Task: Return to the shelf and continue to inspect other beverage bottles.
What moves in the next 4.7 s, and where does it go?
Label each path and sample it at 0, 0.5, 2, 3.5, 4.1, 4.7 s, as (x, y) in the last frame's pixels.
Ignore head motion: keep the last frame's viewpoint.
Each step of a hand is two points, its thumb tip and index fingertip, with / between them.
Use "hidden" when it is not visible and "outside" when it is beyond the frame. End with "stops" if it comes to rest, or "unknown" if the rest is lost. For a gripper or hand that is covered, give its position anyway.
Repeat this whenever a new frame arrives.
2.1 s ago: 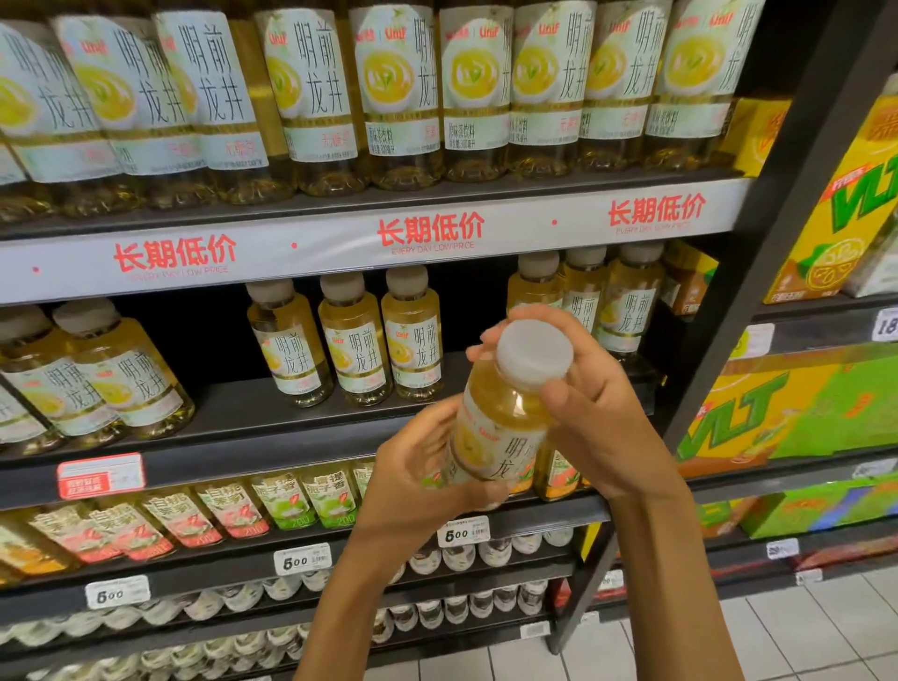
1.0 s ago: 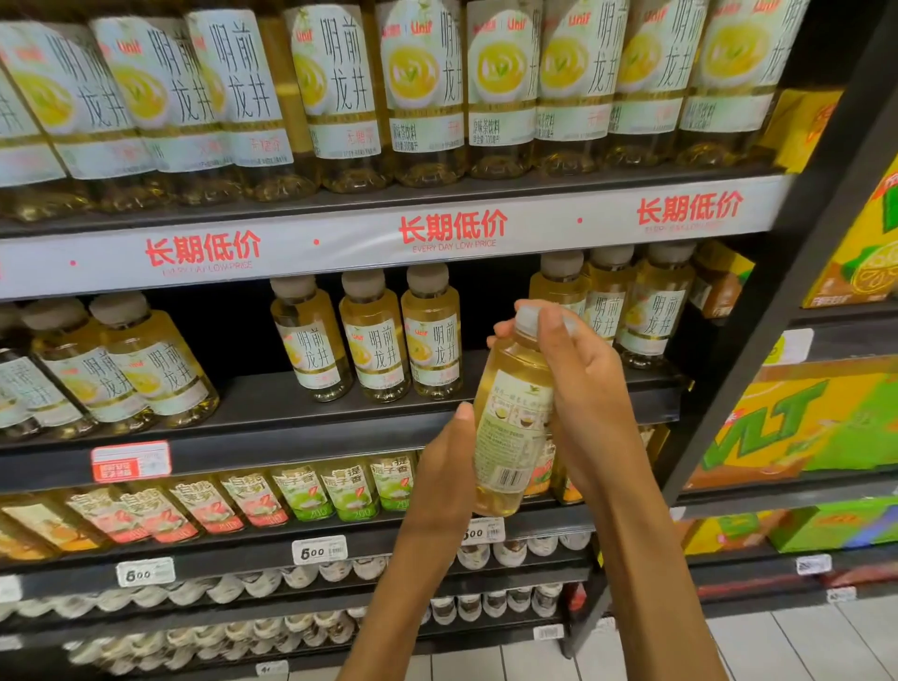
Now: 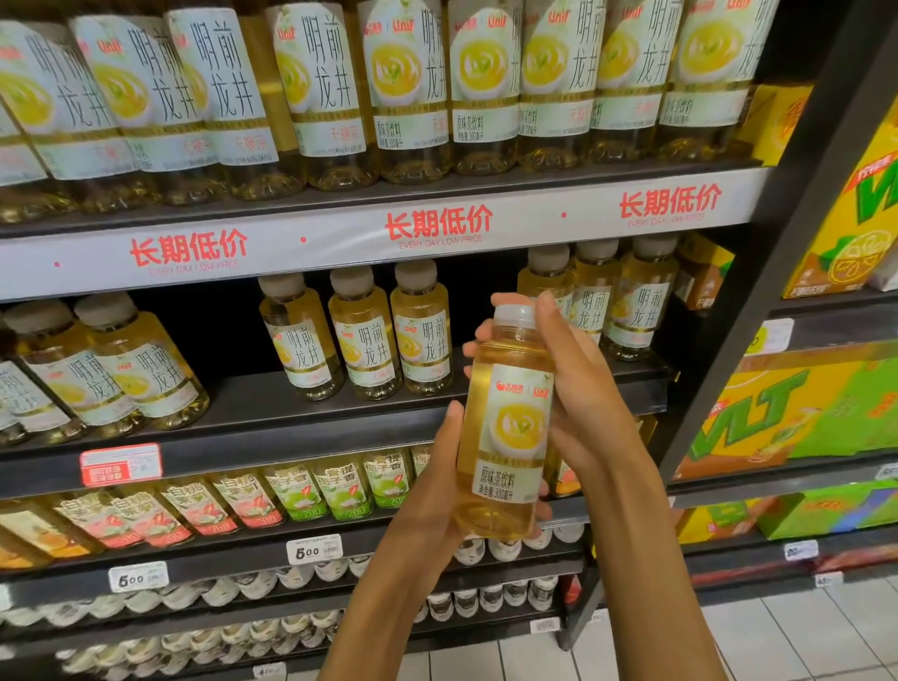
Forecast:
small green tea bottle with white cap: (508, 427) (519, 422) (495, 405) (492, 402) (490, 393) (490, 392)
left hand: (460, 401)/(538, 436) (474, 406)/(553, 458) (463, 392)/(516, 397) (480, 407)/(530, 421) (487, 402)/(535, 413) (486, 397)/(527, 402)
right hand: (536, 298)/(490, 301) (561, 291)/(500, 296) (489, 279)/(472, 288) (489, 273)/(461, 274) (503, 259)/(464, 258) (495, 261)/(456, 256)

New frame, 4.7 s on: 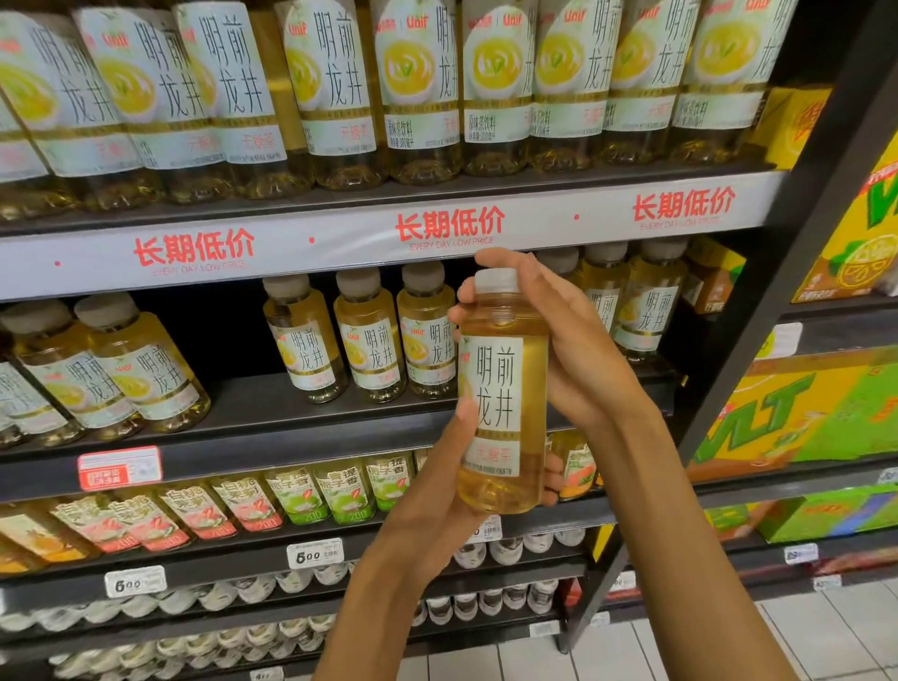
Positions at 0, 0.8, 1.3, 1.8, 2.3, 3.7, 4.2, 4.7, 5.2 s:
small green tea bottle with white cap: (502, 397) (521, 386) (528, 386) (531, 383) (512, 366) (507, 377) (501, 378) (503, 392) (516, 380)
left hand: (500, 403)/(538, 407) (515, 402)/(554, 406) (513, 402)/(559, 409) (548, 440)/(536, 399) (486, 395)/(495, 366) (466, 386)/(519, 394) (460, 382)/(555, 406) (492, 378)/(567, 402) (535, 453)/(524, 384)
right hand: (510, 263)/(468, 258) (537, 250)/(491, 252) (550, 239)/(496, 242) (529, 269)/(506, 250) (549, 262)/(499, 255) (540, 247)/(489, 251) (515, 278)/(479, 271) (499, 305)/(464, 335) (507, 286)/(486, 264)

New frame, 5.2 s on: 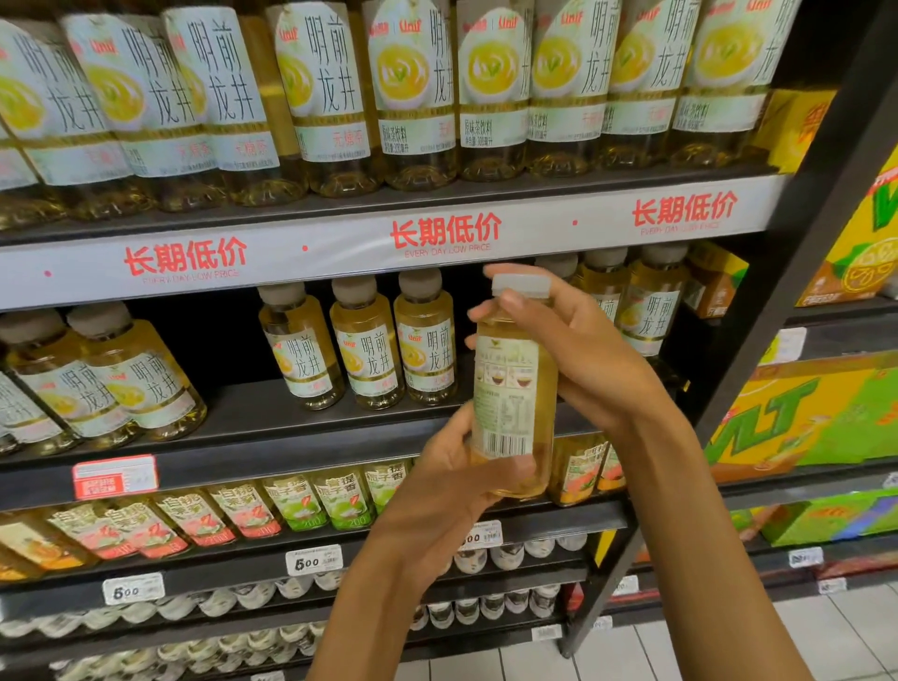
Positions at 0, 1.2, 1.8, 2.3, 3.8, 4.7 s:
small green tea bottle with white cap: (514, 390) (503, 368) (488, 345) (486, 340) (482, 332) (482, 332)
small green tea bottle with white cap: (557, 268) (557, 268) (557, 268) (557, 268) (567, 317) (568, 408)
left hand: (533, 465)/(522, 393) (522, 418)/(480, 370) (509, 404)/(460, 361) (502, 401)/(456, 360) (564, 390)/(523, 342) (519, 398)/(557, 411)
right hand: (504, 295)/(483, 271) (483, 332)/(485, 299) (478, 309)/(496, 266) (488, 323)/(498, 284) (541, 293)/(551, 289) (570, 322)/(557, 295)

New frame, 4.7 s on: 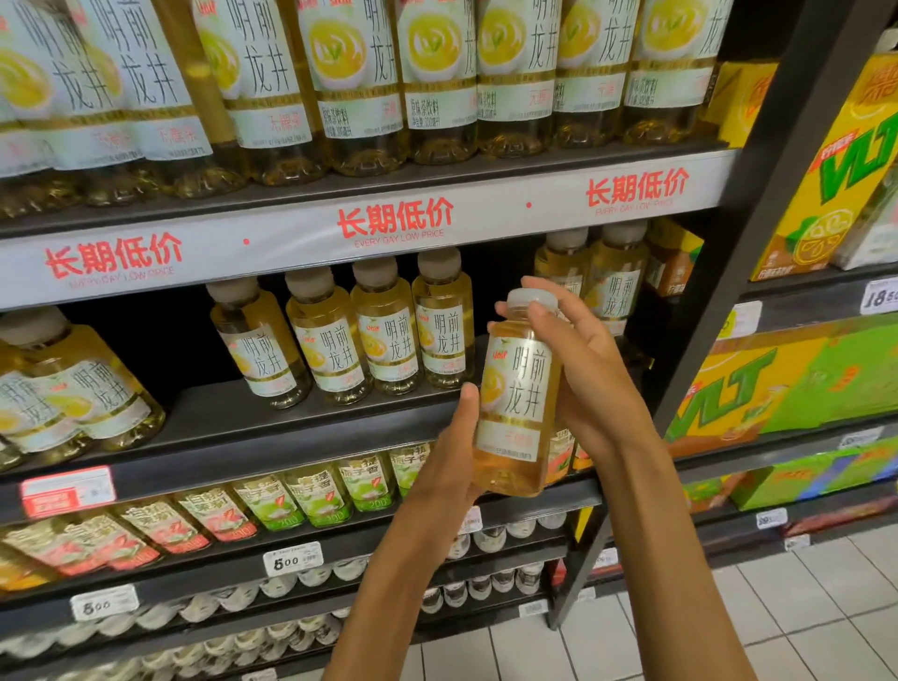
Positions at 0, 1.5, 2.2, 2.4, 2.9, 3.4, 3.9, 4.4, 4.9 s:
small green tea bottle with white cap: (518, 396) (502, 417) (500, 420) (509, 416) (501, 421) (496, 417) (504, 423) (499, 398) (510, 403)
left hand: (482, 387)/(522, 396) (462, 386)/(530, 422) (461, 394)/(539, 434) (465, 391)/(515, 415) (466, 393)/(536, 427) (472, 396)/(542, 424) (507, 415)/(557, 422) (533, 474)/(517, 403) (540, 474)/(528, 384)
right hand: (528, 307)/(516, 280) (535, 287)/(496, 280) (539, 285)/(493, 277) (539, 287)/(506, 281) (532, 298)/(496, 291) (536, 295)/(494, 303) (520, 324)/(474, 365) (523, 311)/(507, 274) (512, 369)/(496, 300)

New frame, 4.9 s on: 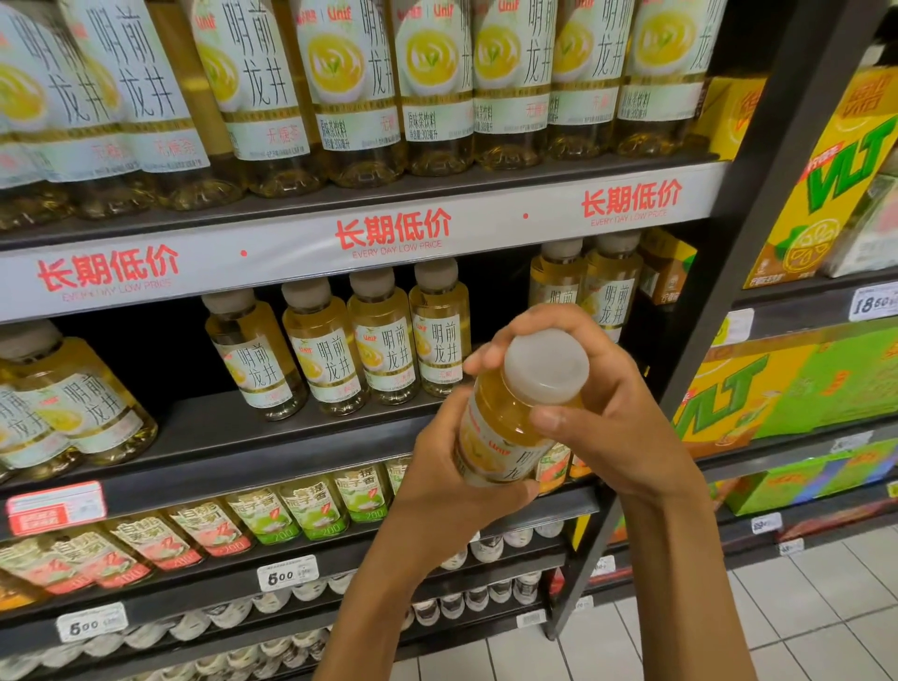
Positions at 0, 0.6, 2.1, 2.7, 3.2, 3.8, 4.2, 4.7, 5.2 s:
small green tea bottle with white cap: (514, 416) (528, 421) (532, 423) (544, 434) (520, 430) (503, 404) (514, 383) (532, 350) (523, 334)
left hand: (540, 483)/(528, 394) (545, 503)/(538, 441) (500, 408)/(529, 424) (514, 429)/(549, 431) (488, 411)/(576, 431) (513, 442)/(517, 410) (537, 456)/(497, 388) (540, 400)/(502, 358) (532, 382)/(491, 351)
right hand: (513, 379)/(495, 310) (550, 309)/(517, 271) (566, 303)/(534, 283) (560, 302)/(525, 292) (521, 309)/(481, 338) (524, 297)/(486, 291) (485, 378)/(494, 278) (513, 356)/(532, 271) (497, 333)/(521, 269)

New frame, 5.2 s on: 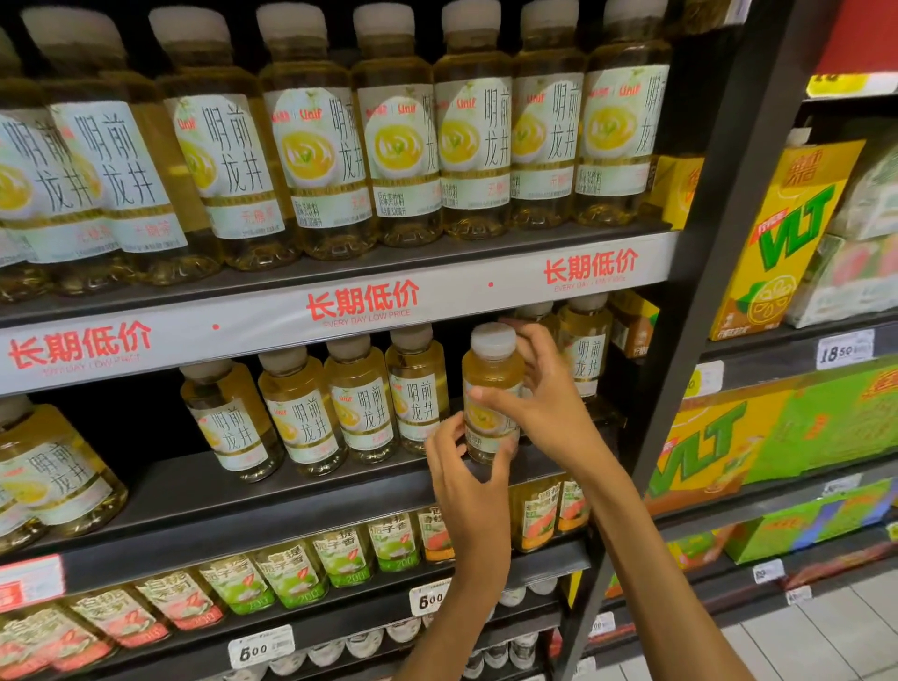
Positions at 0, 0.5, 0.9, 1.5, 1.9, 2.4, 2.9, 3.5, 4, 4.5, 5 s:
small green tea bottle with white cap: (492, 397) (476, 382) (472, 378) stops
small green tea bottle with white cap: (535, 317) (535, 317) (535, 317) (535, 365) (534, 386) (525, 460) (491, 503) (475, 521) (470, 523) (488, 516) (487, 509)
left hand: (509, 438)/(468, 407) (494, 427)/(456, 406) (479, 434)/(462, 401) (514, 426)/(505, 390) (538, 445)/(499, 386) (533, 522)/(529, 471) (491, 503)/(529, 506) (441, 472)/(513, 495) (449, 461)/(533, 533) (472, 484)/(517, 493) (458, 479)/(509, 482)
right hand: (471, 392)/(493, 329) (479, 382)/(492, 340) (481, 364)/(494, 337) (524, 332)/(545, 322) (518, 362)/(534, 321) (547, 360)/(529, 343) (516, 379)/(486, 357) (524, 366)/(474, 362) (514, 364)/(468, 359) (520, 374)/(484, 366) (526, 366)/(492, 362)

